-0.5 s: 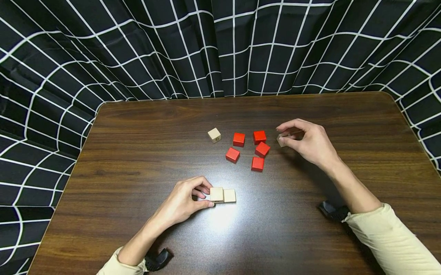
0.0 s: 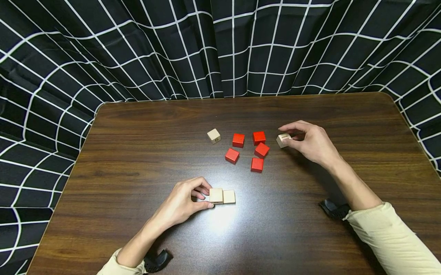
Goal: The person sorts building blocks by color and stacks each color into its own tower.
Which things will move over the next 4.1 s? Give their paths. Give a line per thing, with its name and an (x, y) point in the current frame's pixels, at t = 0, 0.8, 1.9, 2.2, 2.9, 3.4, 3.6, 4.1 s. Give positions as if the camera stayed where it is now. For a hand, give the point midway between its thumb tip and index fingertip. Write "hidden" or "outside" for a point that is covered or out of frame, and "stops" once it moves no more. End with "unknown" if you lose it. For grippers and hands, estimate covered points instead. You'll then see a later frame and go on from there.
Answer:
wooden block with equals sign: (284, 141) (284, 140) (284, 141) (284, 142) (278, 148) (268, 157) (264, 162) (251, 175)
right hand: (286, 135) (289, 139) (289, 141) (289, 143) (283, 149) (275, 159) (271, 165) (259, 179)

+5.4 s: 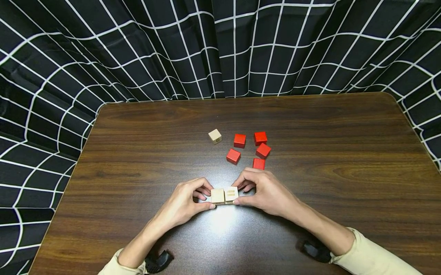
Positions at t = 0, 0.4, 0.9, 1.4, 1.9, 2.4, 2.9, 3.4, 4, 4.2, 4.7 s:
right hand: (238, 197) (237, 198) (237, 198) (235, 196) (233, 181) (229, 157) (223, 142) (219, 133) (219, 131) (220, 133) (220, 135)

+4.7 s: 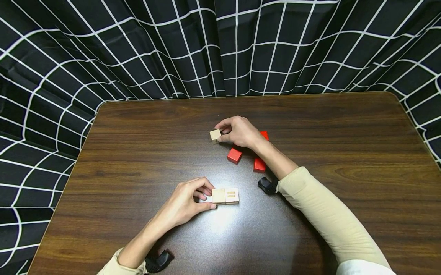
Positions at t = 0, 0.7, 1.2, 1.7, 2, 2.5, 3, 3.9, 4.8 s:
plain-topped wooden block: (216, 136) (216, 132) (219, 130) (218, 135) (219, 138) (220, 147) (223, 156) (226, 180) (224, 192)
right hand: (221, 135) (222, 131) (224, 130) (224, 135) (226, 139) (227, 147) (230, 158) (234, 182) (232, 194)

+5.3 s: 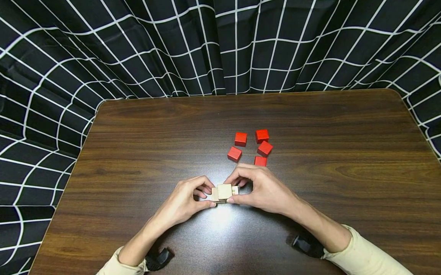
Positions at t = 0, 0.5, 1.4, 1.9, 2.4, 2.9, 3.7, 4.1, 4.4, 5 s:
left hand: (219, 199) (219, 199) (218, 172) (225, 161) (230, 152) (234, 152) (236, 155) stops
right hand: (231, 194) (234, 190) (256, 165) (257, 159) (251, 155) (247, 155) stops

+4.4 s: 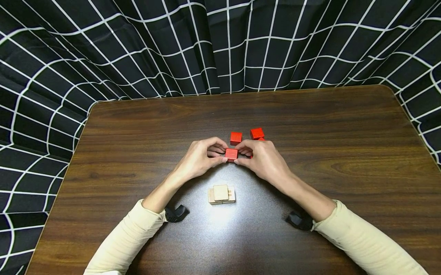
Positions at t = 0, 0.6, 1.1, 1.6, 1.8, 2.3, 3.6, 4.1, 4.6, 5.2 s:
red block: (232, 155) (233, 154) (236, 153) (247, 158) (250, 160) (260, 165) (280, 179) (283, 182) (282, 185) (280, 185)
left hand: (232, 154) (232, 153) (235, 154) (245, 159) (249, 161) (259, 168) (281, 181) stops
right hand: (239, 156) (241, 155) (245, 155) (256, 160) (260, 162) (270, 167) (291, 182) (293, 185) (292, 187) (289, 188)

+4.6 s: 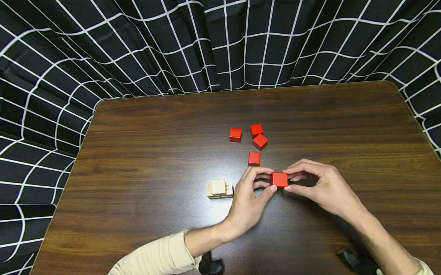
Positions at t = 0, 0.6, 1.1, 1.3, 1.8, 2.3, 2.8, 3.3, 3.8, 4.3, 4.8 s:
right hand: (288, 182) (286, 184) (286, 185) (285, 186) (284, 185) (285, 186) (284, 174) (280, 160) (271, 158) (265, 160) (262, 160)

